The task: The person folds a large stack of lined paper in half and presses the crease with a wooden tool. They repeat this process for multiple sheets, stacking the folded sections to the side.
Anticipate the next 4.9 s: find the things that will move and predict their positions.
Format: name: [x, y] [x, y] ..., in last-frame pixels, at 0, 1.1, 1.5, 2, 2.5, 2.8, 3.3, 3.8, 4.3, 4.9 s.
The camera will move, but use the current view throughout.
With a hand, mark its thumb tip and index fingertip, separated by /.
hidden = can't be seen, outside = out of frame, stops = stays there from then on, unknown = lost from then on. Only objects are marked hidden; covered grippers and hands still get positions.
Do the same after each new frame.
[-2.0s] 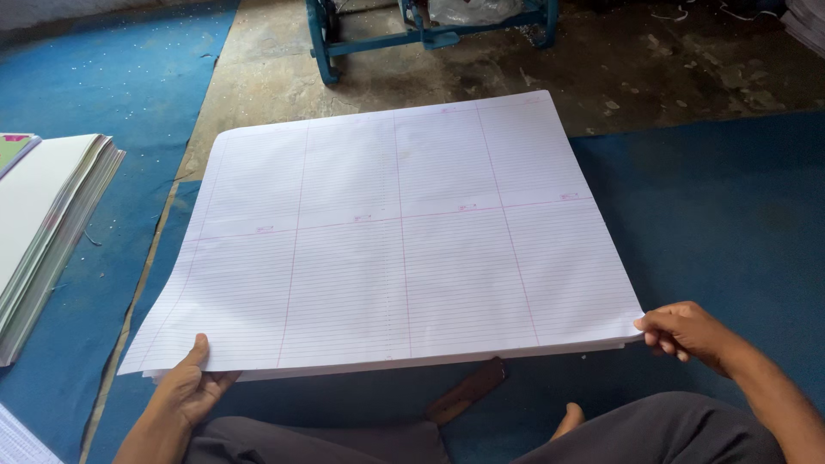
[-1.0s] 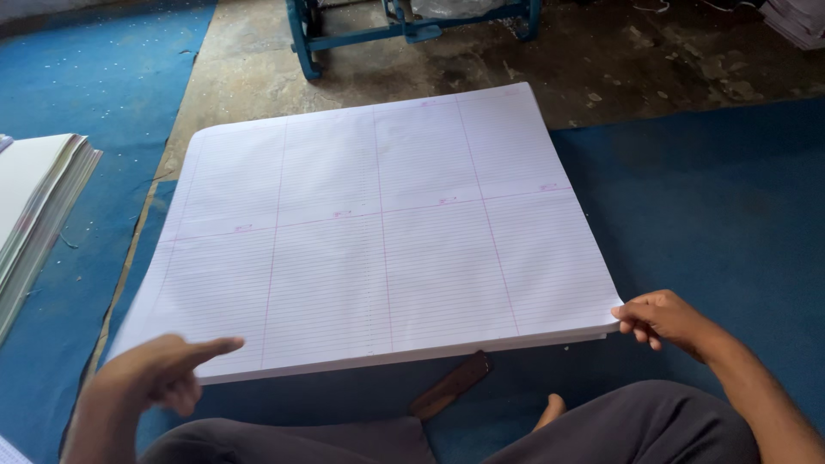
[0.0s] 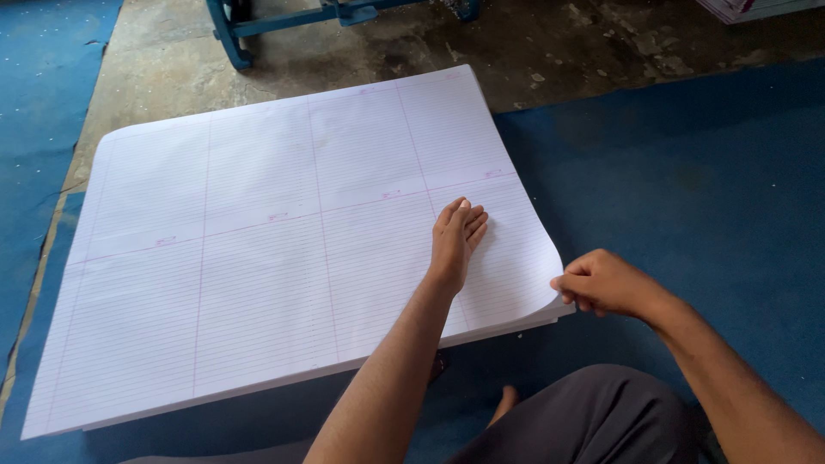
left hand: [465, 205]/[465, 202] [436, 173]/[445, 181] [426, 177]/[442, 182] [428, 177]/[445, 181] [491, 175]/[462, 175] [490, 178]/[469, 177] [487, 181]/[481, 181] [483, 184]/[484, 197] [477, 194]/[478, 177] [495, 183]/[482, 180]
right hand: [551, 281]/[570, 301] [545, 318]/[564, 319] [538, 319]/[556, 317] stops

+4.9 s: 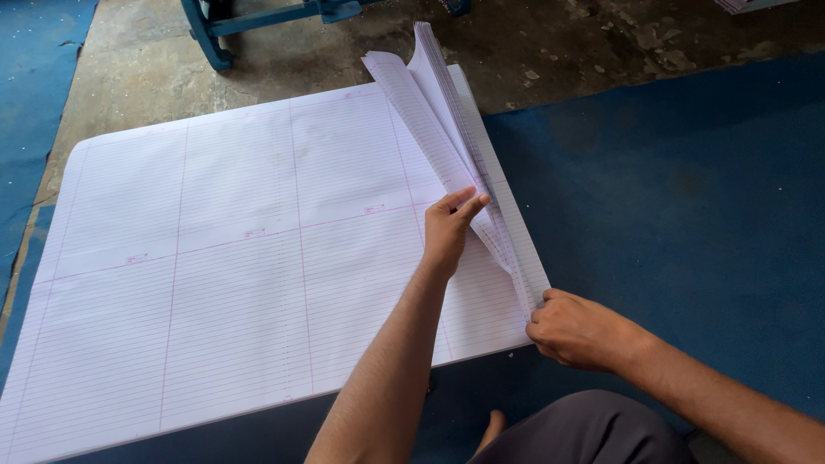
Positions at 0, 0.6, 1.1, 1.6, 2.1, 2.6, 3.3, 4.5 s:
left hand: [487, 196]/[475, 191] [480, 200]/[483, 204] [480, 201]/[479, 210] [477, 201]/[473, 214] [474, 208]/[449, 185] [471, 199]/[478, 194] [483, 199]/[480, 197] [479, 196]/[478, 206]
right hand: [533, 341]/[551, 340] [534, 343]/[555, 343] [535, 343]/[554, 343] [535, 345]/[553, 342] [534, 344]/[552, 343] [534, 344]/[552, 341] [534, 343]/[553, 343] [499, 227]/[508, 246]

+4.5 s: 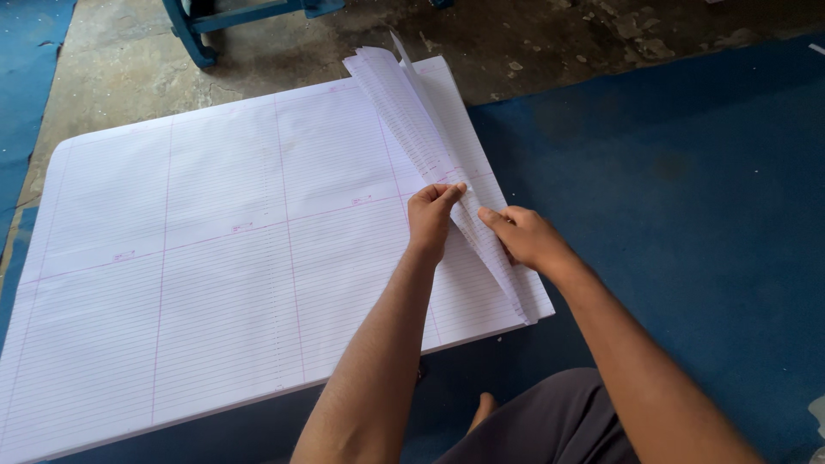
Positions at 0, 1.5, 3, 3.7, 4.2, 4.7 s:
large stack of lined paper: [286, 232] [251, 256] [266, 239] [262, 232] [273, 229] [270, 226]
left hand: [461, 184]/[461, 195] [528, 302]/[529, 339] [117, 361]/[132, 352] outside [14, 328]/[6, 341] [1, 347]/outside
right hand: [481, 214]/[491, 233] [509, 231]/[502, 220] [510, 236]/[508, 223] [505, 235]/[508, 226] [498, 193]/[510, 178] [490, 200]/[495, 182]

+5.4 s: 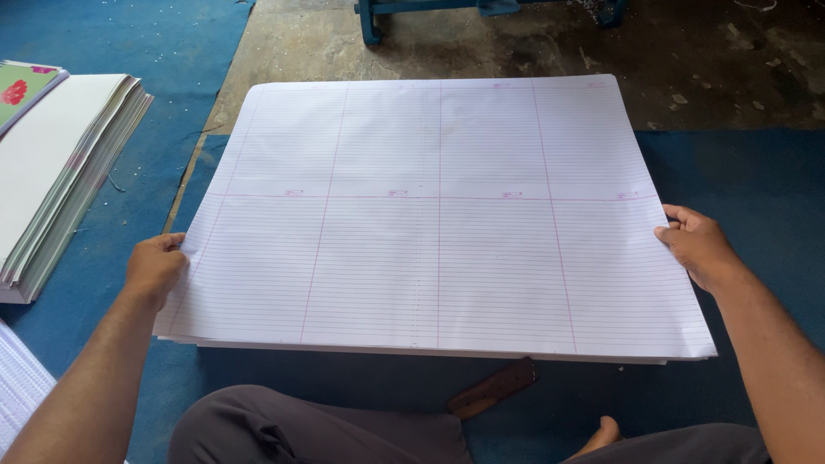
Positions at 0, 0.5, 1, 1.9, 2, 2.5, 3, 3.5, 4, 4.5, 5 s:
large stack of lined paper: [438, 205] [532, 212] stops
thin section of lined sheets: hidden [439, 203] [440, 203] [470, 202] [478, 201] [491, 202] [454, 205] [464, 198] [445, 200] [418, 205] [411, 208]
left hand: [183, 257]/[180, 236] [182, 250]/[183, 250] [183, 250]/[183, 250] [218, 255]/[218, 255] [227, 254]/[227, 253] [245, 254]/[246, 257] [261, 249]/[251, 235] [283, 234]/[284, 230] [316, 220]/[308, 228] [340, 215]/[320, 230] [324, 227]/[311, 227]
right hand: [656, 229]/[657, 213] [661, 230]/[664, 241] [661, 230]/[665, 239] [715, 207]/[724, 212] [723, 207]/[730, 212] [672, 180]/[680, 184] [518, 193]/[527, 203] [434, 211]/[444, 222] [378, 223]/[385, 229] [329, 229]/[335, 240] [320, 228]/[333, 238]

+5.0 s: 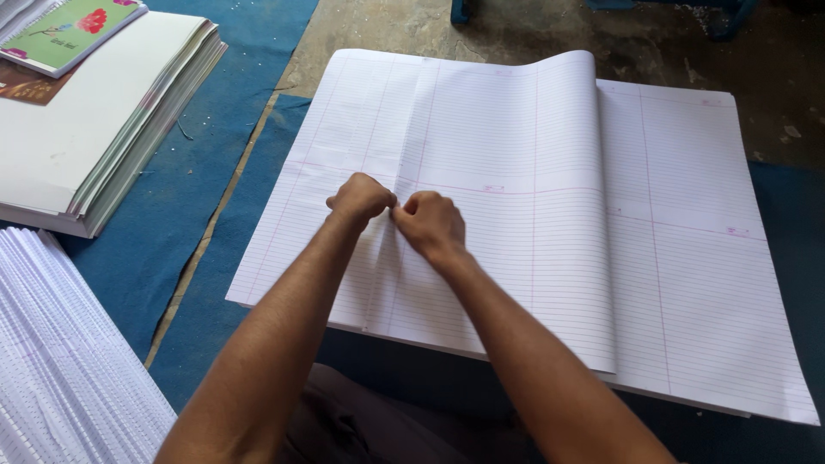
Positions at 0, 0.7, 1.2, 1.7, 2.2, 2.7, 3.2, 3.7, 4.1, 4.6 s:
thin section of lined sheets: [490, 204] [473, 199] [455, 196] stops
flat wooden creasing tool: [556, 408] [556, 408] [556, 408] [556, 408] [556, 408] [556, 408] [556, 408] [556, 408] [556, 408] [538, 410]
left hand: [393, 208]/[379, 206] [365, 198]/[357, 196] [339, 192]/[331, 193] [340, 196]/[326, 191] [335, 196]/[329, 195] [330, 196]/[325, 183] [377, 205]/[353, 204] [390, 218]/[353, 208] stops
right hand: [395, 209]/[405, 222] [548, 187]/[584, 158] [528, 192]/[567, 162] [533, 189]/[566, 161] [547, 184]/[565, 159] [536, 198]/[560, 166] [555, 183]/[569, 163] [602, 309]/[603, 294] [563, 406]/[574, 402] [575, 407]/[560, 391]

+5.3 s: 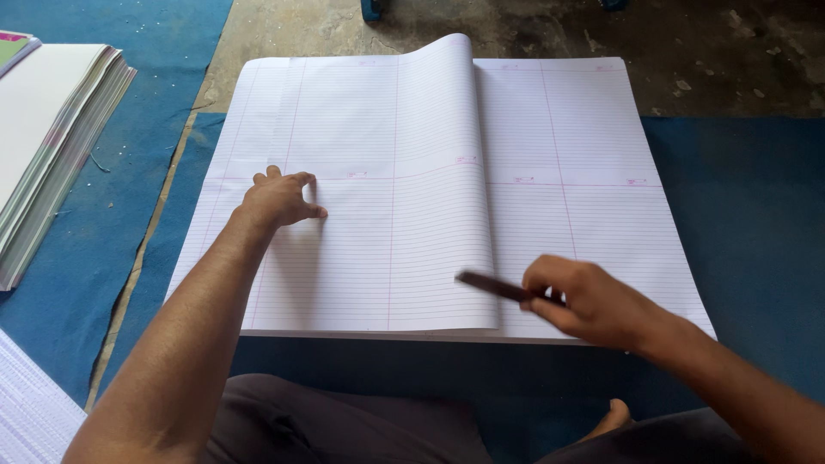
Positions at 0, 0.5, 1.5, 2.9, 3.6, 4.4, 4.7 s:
flat wooden creasing tool: [505, 289] [455, 270] [478, 179] [474, 92] [476, 63] [475, 64] [476, 79]
right hand: [522, 309]/[525, 301] [485, 285]/[451, 258] [501, 200]/[479, 173] [486, 115]/[483, 87] [485, 86]/[490, 58] [484, 87]/[487, 59] [487, 103]/[489, 74]

